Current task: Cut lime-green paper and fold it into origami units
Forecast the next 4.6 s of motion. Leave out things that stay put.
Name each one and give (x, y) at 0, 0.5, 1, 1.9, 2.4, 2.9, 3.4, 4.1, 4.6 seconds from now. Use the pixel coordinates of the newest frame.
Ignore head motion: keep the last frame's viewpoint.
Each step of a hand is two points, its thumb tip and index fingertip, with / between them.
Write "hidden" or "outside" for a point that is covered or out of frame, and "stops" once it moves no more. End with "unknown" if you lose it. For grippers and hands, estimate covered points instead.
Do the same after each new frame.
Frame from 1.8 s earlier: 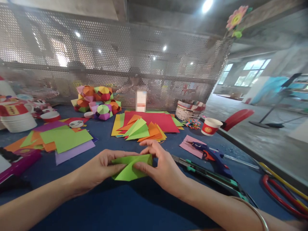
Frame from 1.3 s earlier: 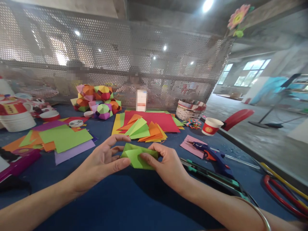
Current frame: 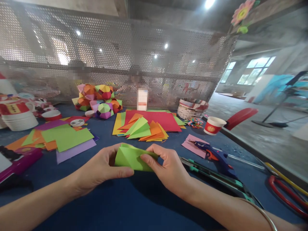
folded lime-green paper: (136, 158) (136, 159) (143, 144) (142, 150) (138, 157) (136, 161) (136, 162) (136, 162) (135, 159)
left hand: (136, 172)/(137, 156) (140, 164)/(136, 156) (136, 166)/(138, 163) outside (130, 149)/(135, 142) (135, 157)/(136, 156) (136, 160)/(136, 156) (135, 159)/(137, 156) (133, 156)/(135, 152)
right hand: (140, 155)/(145, 163) (141, 156)/(145, 164) (150, 142)/(152, 151) (146, 147)/(150, 156) (142, 155)/(145, 161) (140, 158)/(143, 163) (139, 157)/(146, 164) (139, 157)/(146, 164) (144, 148)/(148, 161)

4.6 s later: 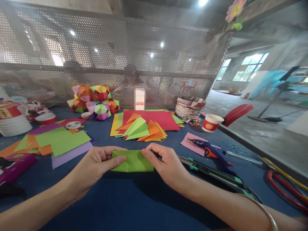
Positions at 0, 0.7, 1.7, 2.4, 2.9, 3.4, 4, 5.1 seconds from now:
folded lime-green paper: (132, 161) (131, 159) (131, 159) (131, 161) (128, 156) (124, 149) (124, 148) (132, 160)
left hand: (131, 158)/(133, 154) (130, 156)/(131, 153) (134, 175)/(136, 159) (137, 177)/(139, 159) (132, 164)/(133, 155) (129, 158)/(130, 149) (129, 157)/(130, 153) (133, 177)/(135, 166)
right hand: (142, 149)/(147, 162) (132, 163)/(137, 161) (135, 163)/(144, 167) (135, 179)/(133, 176) (141, 169)/(138, 172) (142, 164)/(148, 165) (136, 157)/(139, 149) (125, 177)/(121, 166)

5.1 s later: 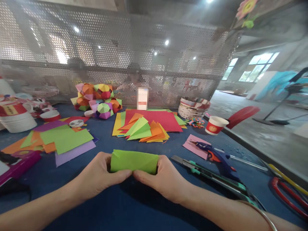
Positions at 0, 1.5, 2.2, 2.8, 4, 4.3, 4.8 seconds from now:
folded lime-green paper: (134, 162) (140, 156) (140, 156) (134, 163) (140, 155) (142, 153) (134, 162)
left hand: (135, 178)/(138, 168) (130, 168)/(122, 169) (131, 166)/(127, 162) (134, 177)/(131, 176) (122, 164)/(113, 165) (123, 157)/(123, 154) (134, 176)/(132, 173)
right hand: (127, 179)/(123, 167) (138, 172)/(141, 170) (138, 171)/(138, 166) (134, 184)/(129, 177) (138, 169)/(143, 170) (140, 164)/(141, 162) (134, 177)/(135, 178)

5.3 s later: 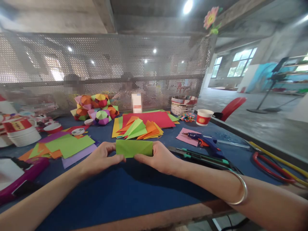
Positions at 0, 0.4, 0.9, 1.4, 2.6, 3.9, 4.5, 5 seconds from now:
folded lime-green paper: (134, 148) (136, 145) (135, 148) (132, 150) (119, 143) (130, 152) (131, 152) (138, 144)
left hand: (124, 156)/(123, 162) (114, 151)/(113, 158) (121, 141)/(124, 149) (133, 161)/(134, 160) (121, 151)/(114, 157) (131, 166)/(129, 163) (126, 163)/(126, 163) (114, 152)/(107, 156)
right hand: (134, 160)/(134, 161) (136, 154)/(142, 158) (137, 157)/(138, 158) (133, 162)/(131, 162) (142, 152)/(143, 153) (127, 170)/(128, 164) (129, 165)/(126, 160) (135, 153)/(139, 155)

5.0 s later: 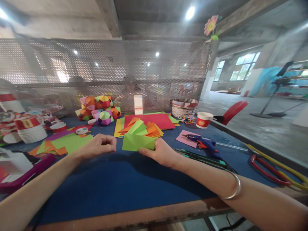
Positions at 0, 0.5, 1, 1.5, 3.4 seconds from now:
folded lime-green paper: (139, 143) (134, 152) (131, 154) (132, 156) (128, 157)
left hand: (116, 150)/(110, 154) (126, 145)/(126, 149) (123, 147)/(127, 155) (126, 159)/(133, 146) (131, 157)/(131, 140)
right hand: (136, 152)/(139, 154) (137, 158)/(141, 160) (135, 159)/(139, 160) (137, 158)/(137, 160) (137, 161)/(122, 157)

